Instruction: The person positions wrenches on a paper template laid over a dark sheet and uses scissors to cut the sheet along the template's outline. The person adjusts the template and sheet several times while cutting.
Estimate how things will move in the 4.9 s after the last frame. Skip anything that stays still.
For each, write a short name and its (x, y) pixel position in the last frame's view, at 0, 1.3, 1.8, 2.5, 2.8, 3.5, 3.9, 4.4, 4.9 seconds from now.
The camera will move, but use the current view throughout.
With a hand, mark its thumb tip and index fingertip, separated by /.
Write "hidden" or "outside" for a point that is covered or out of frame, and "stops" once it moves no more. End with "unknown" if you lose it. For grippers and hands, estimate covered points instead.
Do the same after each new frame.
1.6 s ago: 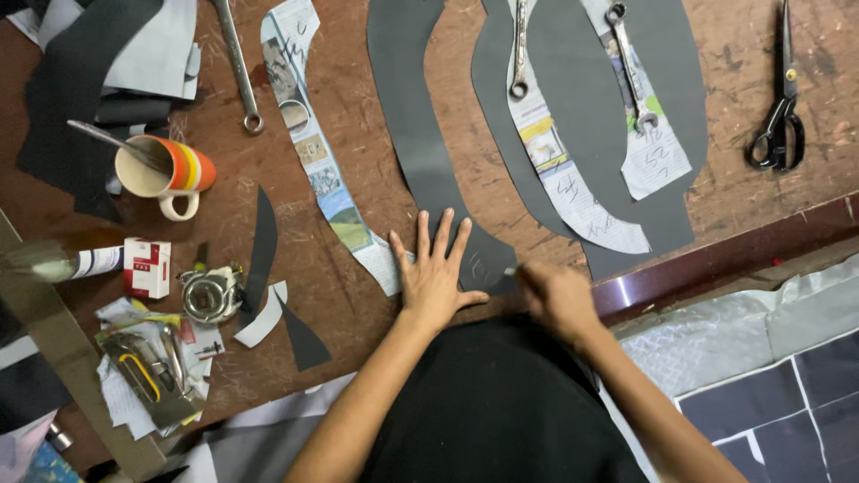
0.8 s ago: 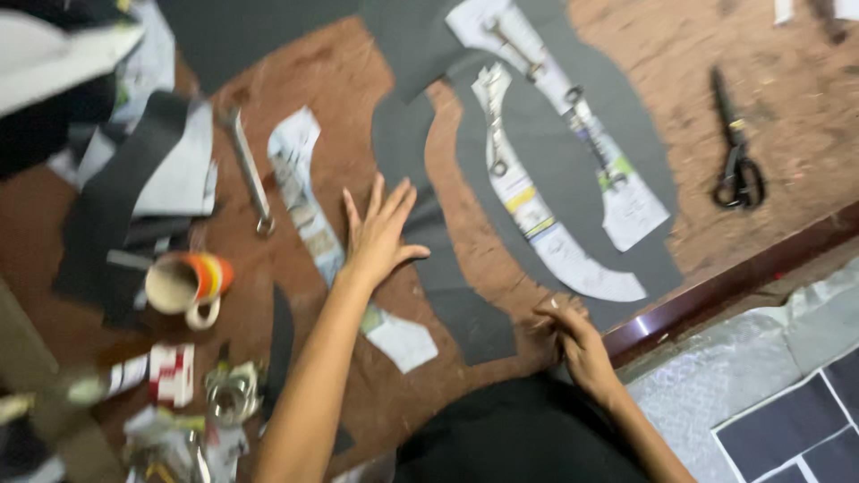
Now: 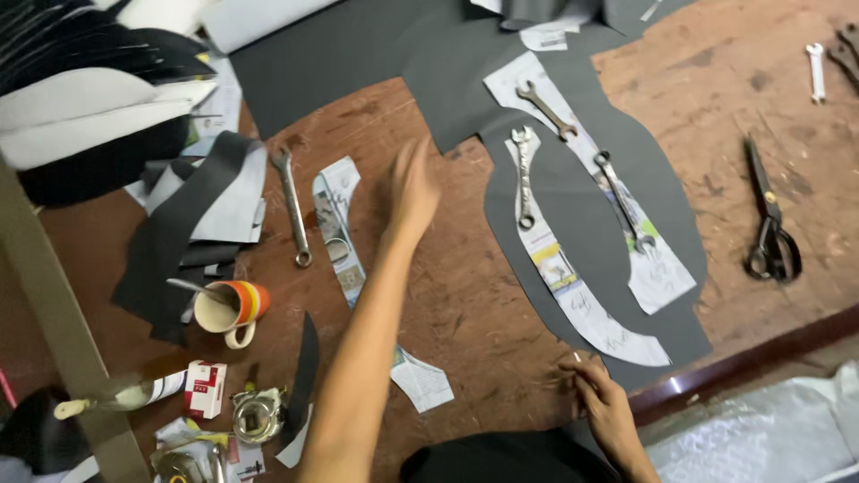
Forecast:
curved paper template with blue pictures: (352, 282) outside (234, 451) stops
metal and yellow staple gun: (188, 466) (188, 466) (236, 468) outside outside (189, 466) outside stops
white chalk stick: (577, 357) (326, 449) (370, 424) (359, 418) (353, 415) hidden hidden hidden hidden
curved paper template with yellow stripe: (553, 264) (553, 264) (553, 264) (553, 264) (553, 264) (553, 264) (553, 264) (525, 326) (532, 324)
large dark gray sheet: (570, 188) (570, 188) (570, 188) (570, 188) (570, 188) (570, 188) (570, 188) (570, 188) (537, 252)
left hand: (426, 180)/(421, 138) outside (214, 472)/(185, 461) outside outside (242, 402)/(212, 392) (537, 401)/(518, 359) (616, 422)/(571, 350) (622, 420)/(575, 345)
right hand: (578, 385)/(563, 373) outside/(328, 472) (376, 452)/(376, 446) (359, 444)/(361, 439) (353, 443)/(353, 439) (442, 462)/(414, 430) (687, 409)/(678, 402) (690, 445)/(705, 416) (698, 440)/(722, 413)

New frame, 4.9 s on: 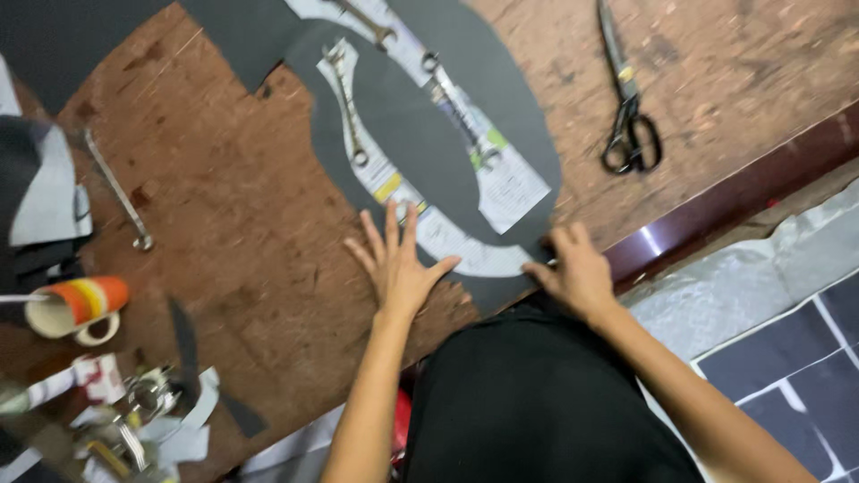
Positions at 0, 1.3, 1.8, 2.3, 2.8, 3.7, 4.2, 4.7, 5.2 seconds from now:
curved paper template with yellow stripe: (396, 195) (391, 214) (383, 205) (385, 207) (375, 206) (351, 205) (351, 205) (381, 214) (396, 224)
large dark gray sheet: (405, 123) (392, 122) (380, 117) (372, 119) (351, 162) stops
steel combination wrench: (348, 105) (348, 105) (348, 105) (348, 105) (348, 105) (327, 98) (382, 142) (374, 177) (374, 177)
left hand: (461, 261)/(411, 202) (344, 161)/(334, 123) (343, 151)/(327, 107) (340, 151)/(328, 110) (371, 199)/(339, 148) (366, 193)/(337, 147) (370, 189)/(340, 131) (372, 193)/(341, 129) (376, 202)/(340, 142)
right hand: (526, 266)/(548, 239) (470, 288)/(455, 255) (467, 289)/(450, 258) (473, 288)/(458, 255) (466, 281)/(449, 249) (345, 136)/(366, 122) (424, 175)/(425, 153) (435, 259)/(407, 226) (488, 309)/(474, 278)

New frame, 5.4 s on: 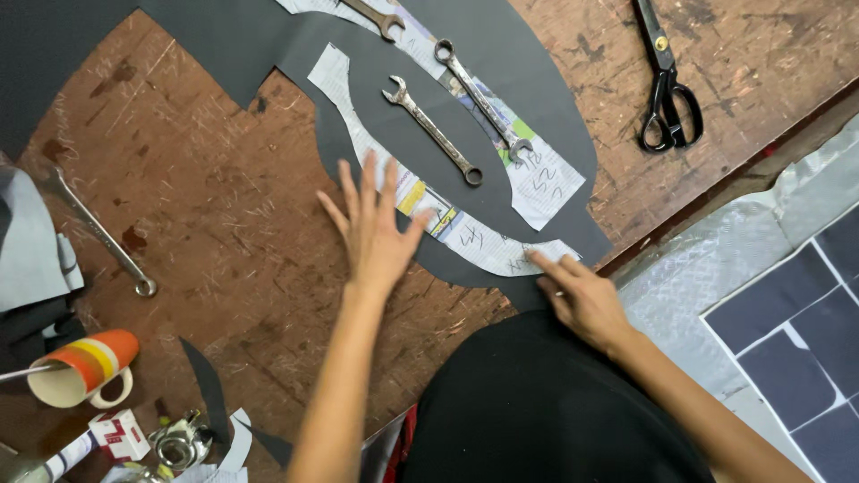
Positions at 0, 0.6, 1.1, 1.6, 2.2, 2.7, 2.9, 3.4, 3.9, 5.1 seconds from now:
curved paper template with yellow stripe: (421, 205) (418, 230) (408, 228) (428, 143) stops
steel combination wrench: (432, 130) (432, 130) (432, 130) (400, 65) (382, 94) (475, 172) (509, 191) (516, 189) (509, 200) (509, 200)
shiny combination wrench: (482, 101) (482, 101) (482, 101) (482, 101) (482, 101) (482, 101) (482, 101) (482, 101) (482, 101) (505, 28)
left hand: (433, 211)/(389, 155) (433, 250)/(384, 198) (426, 248)/(377, 198) (367, 122)/(334, 69) (374, 110)/(336, 21) (387, 116)/(353, 20) (394, 117)/(364, 22) (404, 129)/(368, 40) (392, 149)/(350, 68) (389, 92)/(365, 1)
right hand: (541, 283)/(530, 251) (575, 299)/(563, 263) (581, 229)/(579, 202) (439, 121)/(448, 96) (414, 131)/(423, 121) (499, 202)/(497, 181) (547, 203)/(545, 183) (557, 218)/(556, 195) (576, 206)/(586, 189) (508, 56)/(521, 38)

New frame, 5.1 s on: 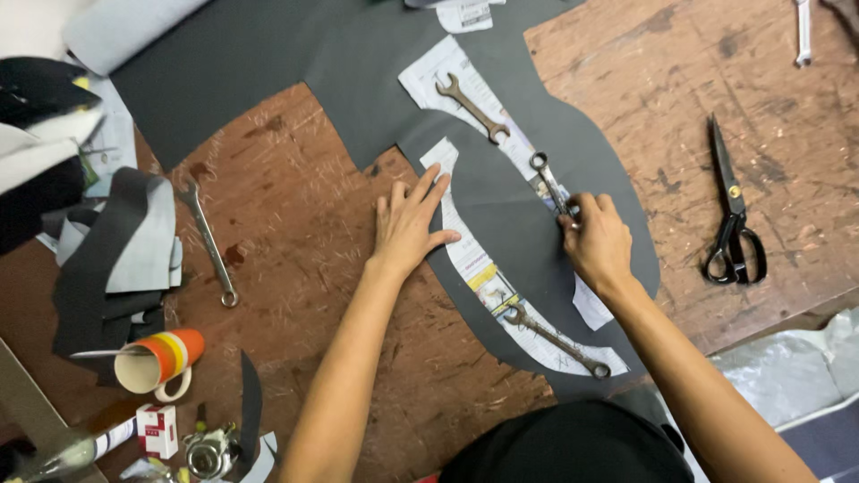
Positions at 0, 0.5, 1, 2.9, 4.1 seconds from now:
shiny combination wrench: (558, 199) (565, 195) (486, 257) (610, 135) (610, 135)
small silver wrench: (803, 32) (803, 32) (803, 32) (781, 43) (457, 165)
left hand: (458, 241)/(445, 177) (461, 245)/(448, 170) (458, 244)/(451, 164) (459, 224)/(454, 142) (460, 224)/(447, 143)
right hand: (561, 218)/(572, 205) (573, 215)/(587, 210) (492, 267)/(497, 258) (750, 95)/(766, 87) (472, 200)/(461, 170)

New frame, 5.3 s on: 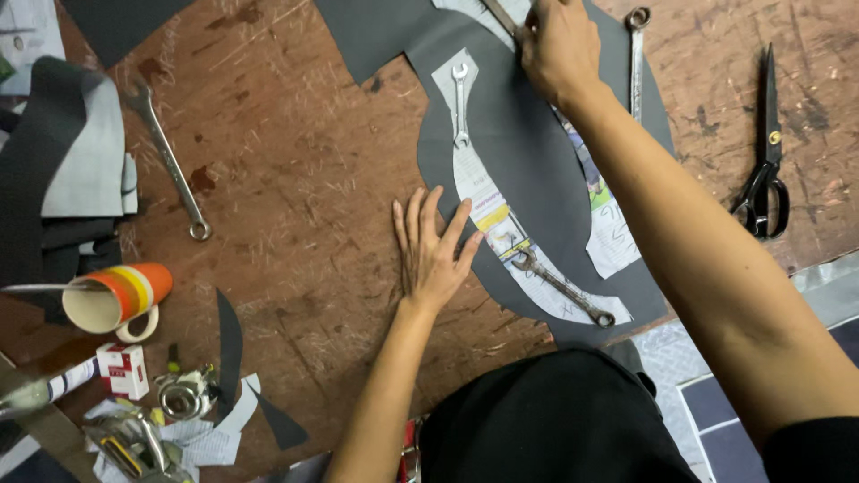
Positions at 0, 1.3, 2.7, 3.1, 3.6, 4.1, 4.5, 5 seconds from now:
white chalk stick: hidden (576, 284) (647, 365) hidden hidden hidden hidden hidden
curved paper template with yellow stripe: (501, 229) (501, 229) (501, 229) (501, 229) (512, 283) (526, 290) (555, 289) (555, 289)
steel combination wrench: (564, 288) (564, 288) (574, 332) (557, 331) (596, 327) (631, 343) (678, 357) (768, 373)
dark open-ended wrench: (503, 19) (487, 267) stops
left hand: (479, 236)/(464, 204) (479, 260)/(462, 226) (564, 394)/(568, 363) (568, 400)/(570, 362) (553, 348)/(547, 316) (546, 344)/(542, 316) (534, 342)/(535, 327) (537, 334)/(539, 323)
right hand: (517, 32)/(533, 21) (570, 274)/(573, 261) (611, 362)/(609, 339) (626, 340)/(639, 317) (626, 354)/(626, 325) (626, 353)/(623, 322) (626, 343)/(627, 320) (645, 275)/(647, 267)

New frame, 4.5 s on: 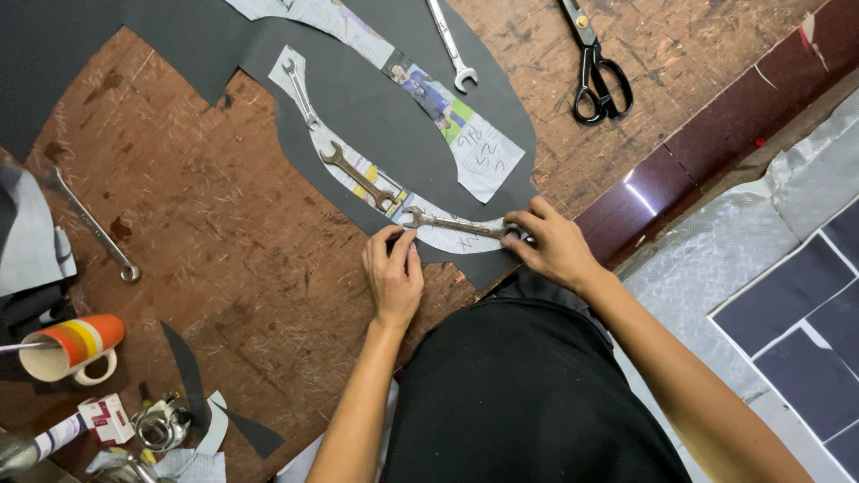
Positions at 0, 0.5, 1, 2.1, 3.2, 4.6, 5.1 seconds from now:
steel combination wrench: (463, 227) (477, 217) (477, 217) (408, 184) (385, 104) stops
small dark open-ended wrench: hidden hidden hidden hidden outside (398, 222) (402, 221)
left hand: (412, 246)/(412, 231) (415, 238)/(415, 226) (429, 215)/(428, 201) (430, 185)/(399, 175) (390, 183)/(380, 169) (385, 229)/(376, 211) (374, 227)/(364, 213)
right hand: (501, 240)/(505, 218) (532, 174)/(536, 164) (656, 63)/(653, 48) outside outside (452, 227)/(456, 211) (477, 209)/(480, 197)

